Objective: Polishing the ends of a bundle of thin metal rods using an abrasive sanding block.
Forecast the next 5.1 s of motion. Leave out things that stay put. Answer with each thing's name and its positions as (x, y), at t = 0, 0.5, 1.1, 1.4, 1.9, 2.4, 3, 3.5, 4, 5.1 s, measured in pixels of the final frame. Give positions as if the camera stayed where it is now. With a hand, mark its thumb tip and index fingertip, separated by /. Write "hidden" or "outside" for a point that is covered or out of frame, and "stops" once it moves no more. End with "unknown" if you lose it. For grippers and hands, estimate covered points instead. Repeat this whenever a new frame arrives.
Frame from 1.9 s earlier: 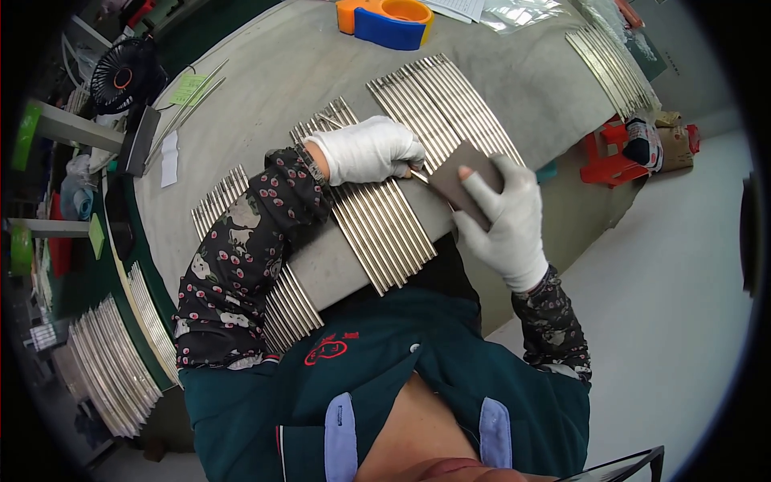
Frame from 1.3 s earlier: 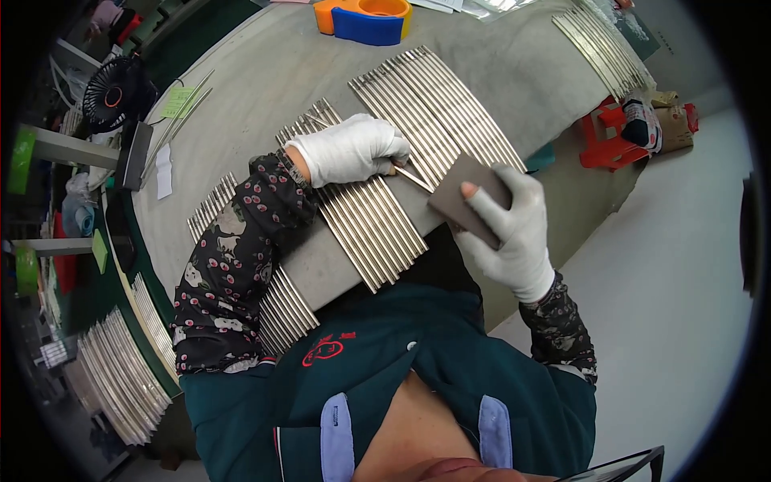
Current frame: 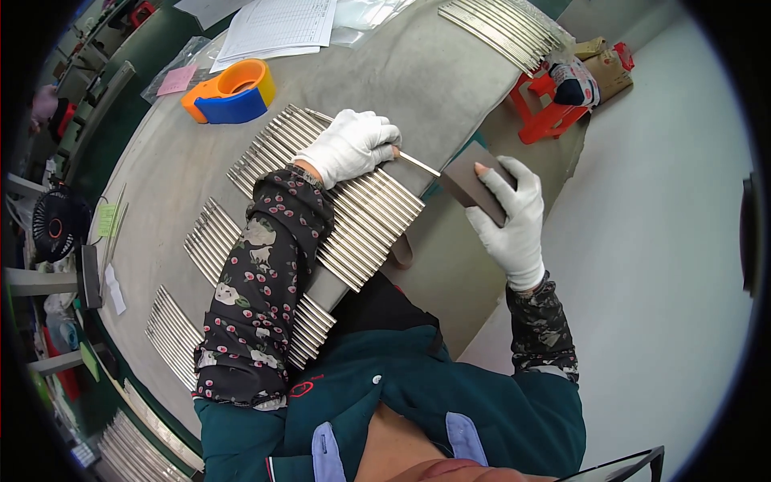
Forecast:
brown sanding block: (477, 181) (497, 164) (511, 159) (507, 164) (510, 168) (496, 179) (518, 164) (445, 187) (439, 182) (475, 211)
thin metal rod: (388, 148) (384, 151) (387, 149) (387, 150) (387, 149) (387, 151) (389, 149) (384, 149) (386, 149) (372, 152)
left hand: (393, 154)/(391, 148) (392, 158)/(387, 151) (397, 159)/(390, 151) (396, 160)/(389, 152) (395, 160)/(387, 152) (395, 159)/(389, 151) (397, 160)/(390, 152) (397, 158)/(389, 149) (398, 159)/(391, 151) (367, 156)/(379, 149)
right hand: (471, 211)/(481, 171) (490, 190)/(500, 154) (505, 180)/(516, 147) (496, 188)/(508, 153) (504, 191)/(511, 156) (490, 210)/(492, 175) (512, 184)/(518, 151) (447, 222)/(441, 181) (441, 218)/(436, 178) (475, 233)/(482, 200)

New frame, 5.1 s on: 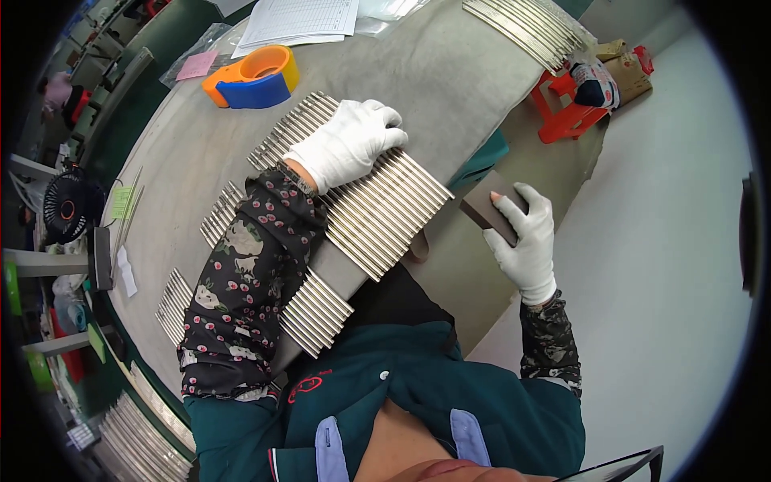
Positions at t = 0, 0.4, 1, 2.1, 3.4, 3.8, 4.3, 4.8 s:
brown sanding block: (493, 206) (478, 203) (493, 172) (441, 190) (493, 228) (426, 297) (412, 300) (427, 297)
large bundle of metal rods: (355, 183) (350, 178) hidden (357, 159) (362, 159) (362, 180) (350, 188) (341, 192)
small bundle of metal rods: (272, 268) (272, 268) (272, 268) (272, 268) (289, 252) (305, 235) (319, 229) (304, 236)
left hand: (386, 146)/(398, 140) (380, 179)/(387, 130) unknown
right hand: (492, 229)/(500, 195) (474, 231)/(480, 196) (479, 210)/(492, 172) (437, 219)/(437, 177) (489, 251)/(497, 215) (426, 328)/(424, 295) (412, 328)/(408, 295) (428, 324)/(425, 287)

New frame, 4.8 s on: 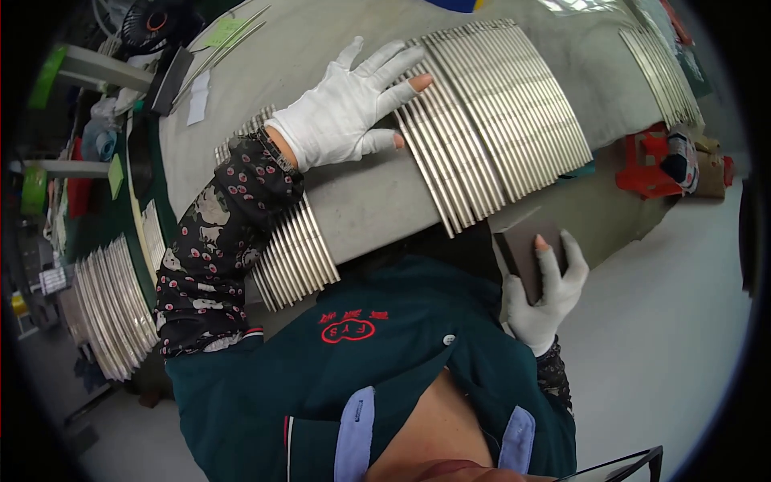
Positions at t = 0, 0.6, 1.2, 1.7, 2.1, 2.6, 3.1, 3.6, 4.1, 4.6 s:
brown sanding block: (530, 251) (552, 236) (549, 246) (484, 253) (436, 282) (445, 252) (512, 219) (498, 208) (502, 202) (456, 190)
large bundle of metal rods: (494, 118) (494, 118) (455, 141) (450, 137) (454, 134) (460, 134) stops
small bundle of metal rods: (275, 217) (308, 197) (369, 179) (365, 176) hidden hidden hidden hidden hidden hidden
left hand: (407, 149)/(432, 76) (368, 209)/(391, 145) (352, 270)/(384, 178) (368, 212)/(392, 123) (360, 149)/(365, 78) (368, 134)/(375, 73) (393, 71)/(373, 51) (390, 65)/(372, 51) (380, 44)/(379, 58) (378, 43)/(378, 57)
right hand: (513, 278)/(540, 239) (534, 266)/(567, 224) (529, 271)/(559, 235) (470, 284)/(487, 247) (438, 298)/(430, 302) (447, 262)/(445, 261) (480, 246)/(525, 205) (468, 238)/(511, 195) (473, 233)/(517, 186) (439, 229)/(450, 178)

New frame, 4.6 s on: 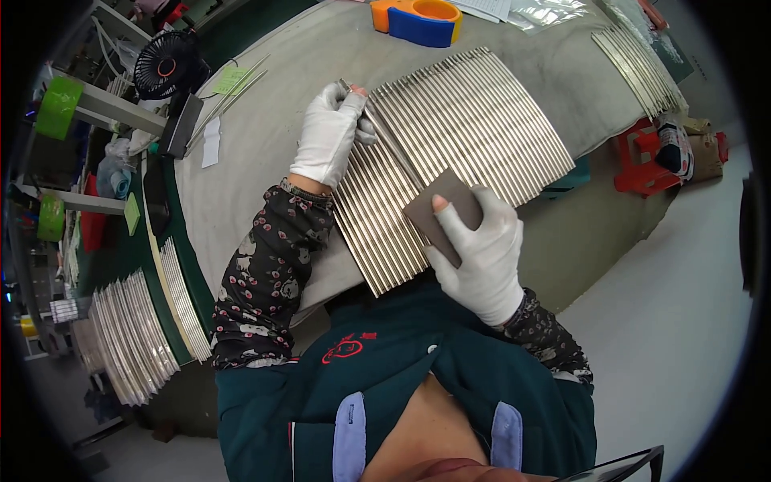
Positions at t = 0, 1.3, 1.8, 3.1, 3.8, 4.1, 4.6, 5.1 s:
brown sanding block: (443, 213) (476, 177) (487, 175) (475, 223) (461, 219) (458, 219) (449, 231) (428, 235)
left hand: (361, 89)/(363, 102) (356, 86)/(359, 94) (362, 88)/(363, 99) (383, 145)/(368, 100) (373, 123)/(350, 96) (366, 118)/(352, 103) (369, 137)/(352, 98) (364, 131)/(337, 108)
right hand: (433, 251)/(436, 203) (460, 210)/(467, 164) (476, 205)/(486, 160) (475, 256)/(485, 204) (455, 260)/(475, 198) (455, 260)/(470, 200) (453, 269)/(467, 209) (439, 275)/(438, 215)

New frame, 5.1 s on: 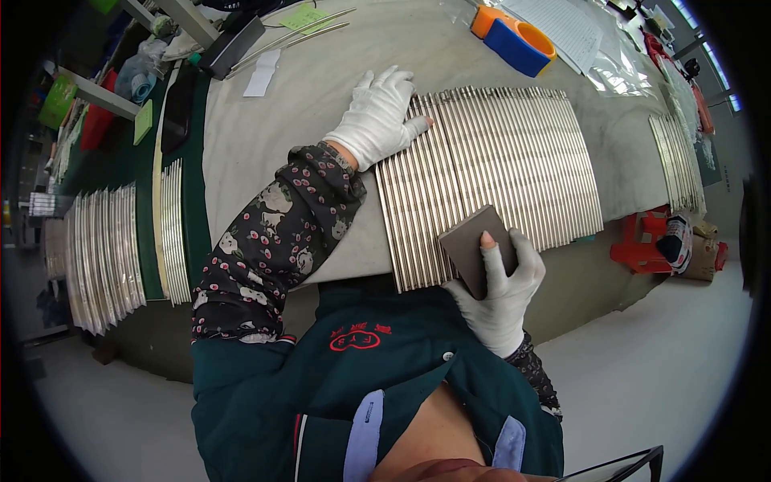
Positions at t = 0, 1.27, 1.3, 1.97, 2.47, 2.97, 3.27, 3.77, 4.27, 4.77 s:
brown sanding block: (477, 248) (616, 233) (619, 227) (625, 178) (625, 178) (625, 178) (625, 178) (625, 178) (625, 178) (620, 174)
large bundle of metal rods: (487, 182) (474, 179) (477, 180) (451, 183) (425, 184) (425, 185) (431, 184) (424, 185) (418, 188) (425, 183)
left hand: (426, 122)/(406, 88) (451, 220)/(475, 172) (450, 221)/(474, 173) (346, 228)/(357, 169) (313, 231)/(281, 167) (302, 224)/(274, 167) (305, 249)/(274, 188) (273, 240)/(242, 200) (327, 221)/(297, 157) (528, 232)/(549, 193)
right hand: (453, 285)/(486, 232) (588, 242)/(628, 226) (594, 236)/(632, 221) (510, 212)/(513, 154) (630, 370)/(689, 288) unknown

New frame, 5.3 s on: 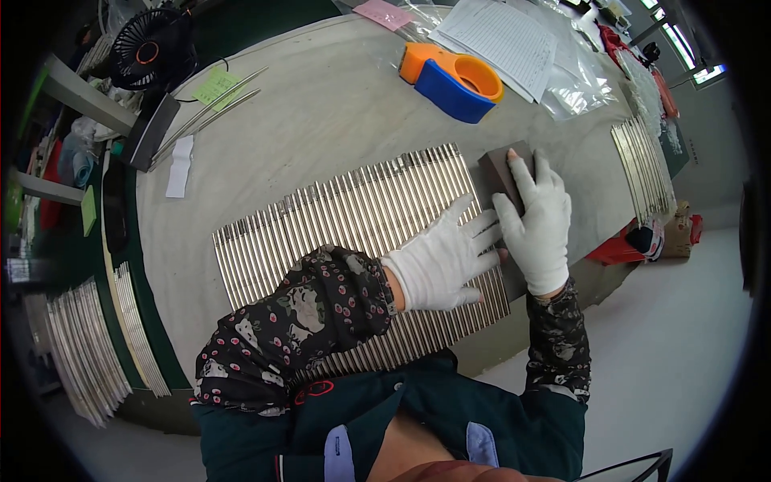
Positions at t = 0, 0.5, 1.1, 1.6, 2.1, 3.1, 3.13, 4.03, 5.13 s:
brown sanding block: (506, 174) (432, 165) (386, 174) (490, 145) (397, 171) (430, 152) (447, 147) (408, 157) (393, 338)
large bundle of metal rods: (364, 255) (358, 258) (353, 264) (361, 260) (355, 263) (351, 277) (351, 278) (347, 280) (375, 259)
left hand: (477, 297)/(492, 252) (477, 295)/(486, 251) (476, 287)/(484, 258) (485, 284)/(500, 245) (487, 290)/(492, 250) (427, 310)/(446, 263) (432, 307)/(454, 257) (431, 298)/(449, 254) (323, 178)/(323, 170)
right hand: (504, 198)/(517, 154) (452, 180)/(456, 139) (415, 201)/(411, 157) (474, 171)/(481, 139) (435, 176)/(436, 136) (421, 186)/(423, 148) (448, 172)/(454, 138) (425, 173)/(425, 138) (393, 361)/(389, 323)

